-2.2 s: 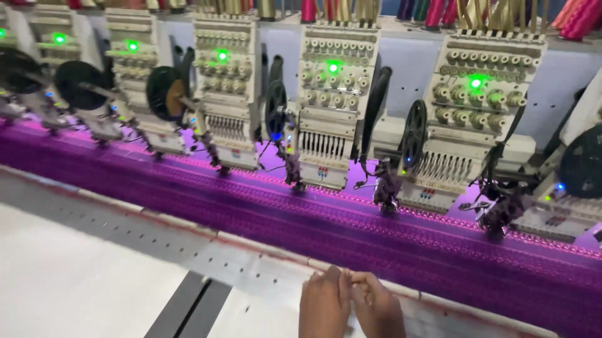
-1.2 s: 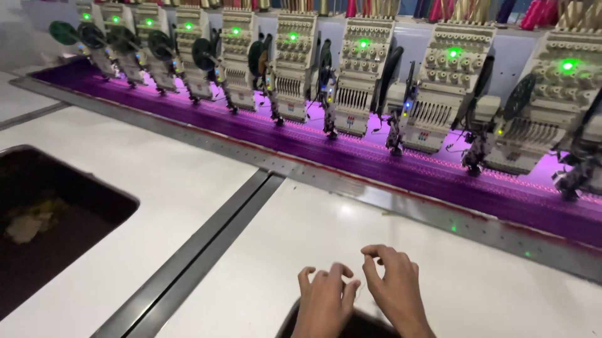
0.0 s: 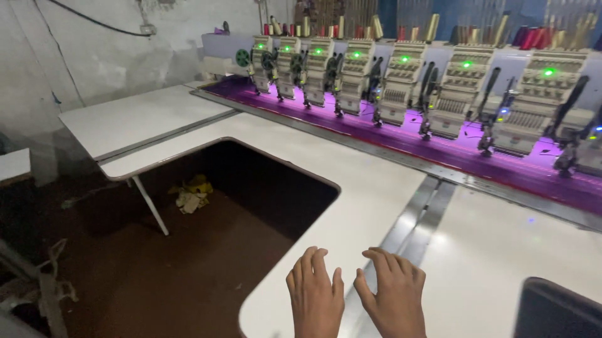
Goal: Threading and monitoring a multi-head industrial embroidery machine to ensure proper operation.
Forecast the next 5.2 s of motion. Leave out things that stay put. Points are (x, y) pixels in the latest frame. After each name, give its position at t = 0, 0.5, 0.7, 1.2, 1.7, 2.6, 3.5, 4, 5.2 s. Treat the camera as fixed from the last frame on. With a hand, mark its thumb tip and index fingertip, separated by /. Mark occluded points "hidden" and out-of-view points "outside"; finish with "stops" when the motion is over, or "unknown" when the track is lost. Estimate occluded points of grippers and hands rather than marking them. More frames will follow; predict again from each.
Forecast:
thin loose embroidery thread: hidden hidden hidden hidden hidden (352, 118) (350, 118) (340, 126) (292, 115)
left hand: (338, 270)/(327, 253) (254, 201)/(254, 190) (258, 183)/(258, 173) (272, 158)/(272, 150) (304, 135)/(304, 131) (342, 126)/(343, 126) (349, 120)/(348, 121) (339, 129)/(339, 130) (290, 117)/(292, 116)
right hand: (361, 273)/(364, 256) (269, 206)/(275, 197) (264, 191)/(269, 184) (276, 166)/(283, 161) (305, 139)/(309, 137) (346, 130)/(350, 129) (349, 133)/(348, 133) (345, 130)/(343, 128) (293, 118)/(293, 117)

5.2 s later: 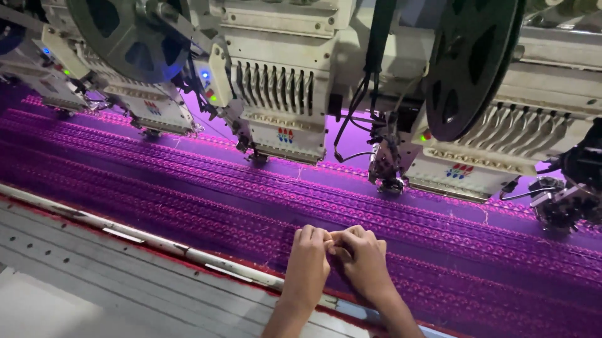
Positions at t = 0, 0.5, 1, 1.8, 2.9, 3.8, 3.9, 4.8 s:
thin loose embroidery thread: (330, 241) (339, 251) (338, 223) (330, 203) (276, 156) (290, 163) (300, 178) (286, 157)
left hand: (320, 248)/(331, 246) (335, 240)/(339, 243) (318, 220)/(316, 218) (328, 207)/(327, 209) (277, 168)/(281, 165) (297, 170)/(301, 178) (302, 185)/(306, 190) (283, 169)/(290, 169)
right hand: (332, 247)/(328, 242) (346, 274)/(340, 277) (368, 236)/(359, 229) (366, 233)/(360, 231) (321, 223)/(320, 227) (320, 230)/(320, 234) (321, 229)/(321, 235) (325, 231)/(324, 235)

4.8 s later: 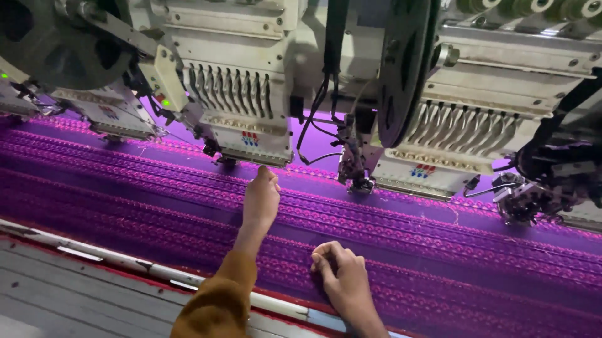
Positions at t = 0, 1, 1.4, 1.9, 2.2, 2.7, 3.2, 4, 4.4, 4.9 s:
thin loose embroidery thread: (270, 171) (332, 263) (443, 304) outside outside outside outside outside outside outside
left hand: (267, 184)/(274, 184) (313, 263)/(320, 266) (441, 308)/(440, 308) outside outside outside outside outside outside outside
right hand: (315, 256)/(314, 260) (350, 264)/(347, 267) (448, 305)/(441, 305) outside outside outside outside outside outside outside

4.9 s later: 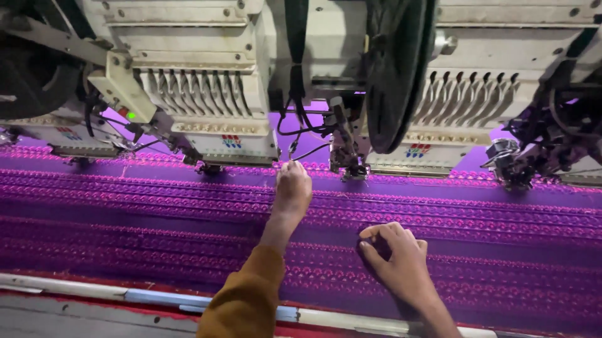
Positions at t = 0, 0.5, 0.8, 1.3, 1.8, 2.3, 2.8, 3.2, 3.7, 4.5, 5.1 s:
thin loose embroidery thread: (290, 164) (266, 199) (246, 210) (259, 175) (261, 176) (264, 180) (264, 184) (260, 214) (241, 245) (355, 235) (394, 189)
left hand: (303, 171)/(302, 170) (276, 212)/(283, 213) (249, 218)/(248, 212) (264, 184)/(270, 184) (261, 184)/(266, 187) (259, 183)/(263, 183) (257, 185)/(261, 190) (249, 217)/(255, 220) (237, 253)/(238, 248) (347, 232)/(351, 237) (383, 227)/(385, 233)
right hand: (364, 245)/(363, 239) (361, 247)/(360, 240) (358, 248)/(359, 241) (353, 244)/(357, 238) (293, 234)/(285, 222) (271, 189)/(266, 177) (273, 192)/(268, 191) (267, 224)/(261, 216) (246, 250)/(243, 246) (386, 250)/(377, 249) (397, 192)/(397, 188)

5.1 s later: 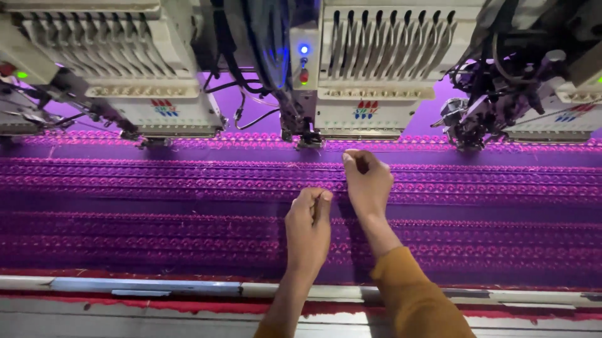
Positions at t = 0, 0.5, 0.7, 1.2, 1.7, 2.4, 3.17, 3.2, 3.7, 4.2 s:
thin loose embroidery thread: (342, 157) (340, 152) (337, 182) (347, 179) (339, 157) (335, 98) (322, 94) (321, 94) (322, 100) (442, 179)
left hand: (326, 194)/(330, 200) (317, 177)/(326, 185) (326, 176)/(336, 180) (335, 191)/(347, 184) (335, 168)/(350, 177) (311, 157)/(325, 156) (310, 158)/(329, 162) (310, 158)/(329, 162) (315, 161)/(334, 165) (436, 187)/(443, 192)
right hand: (345, 159)/(346, 155) (343, 153)/(342, 153) (346, 186)/(341, 188) (352, 173)/(339, 181) (343, 142)/(339, 144) (366, 34)/(358, 39) (342, 27)/(342, 34) (343, 28)/(342, 34) (339, 30)/(337, 31) (457, 173)/(451, 170)

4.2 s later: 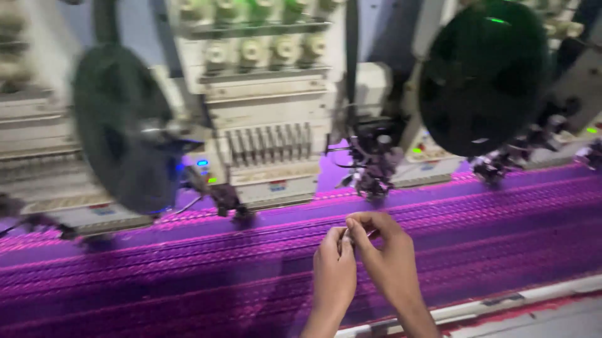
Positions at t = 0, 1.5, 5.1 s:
thin loose embroidery thread: (348, 228) (347, 161) (328, 130)
left hand: (347, 234)/(356, 237) (336, 196)/(332, 212) (323, 228)/(333, 233)
right hand: (352, 224)/(349, 222) (370, 112)/(359, 112) outside

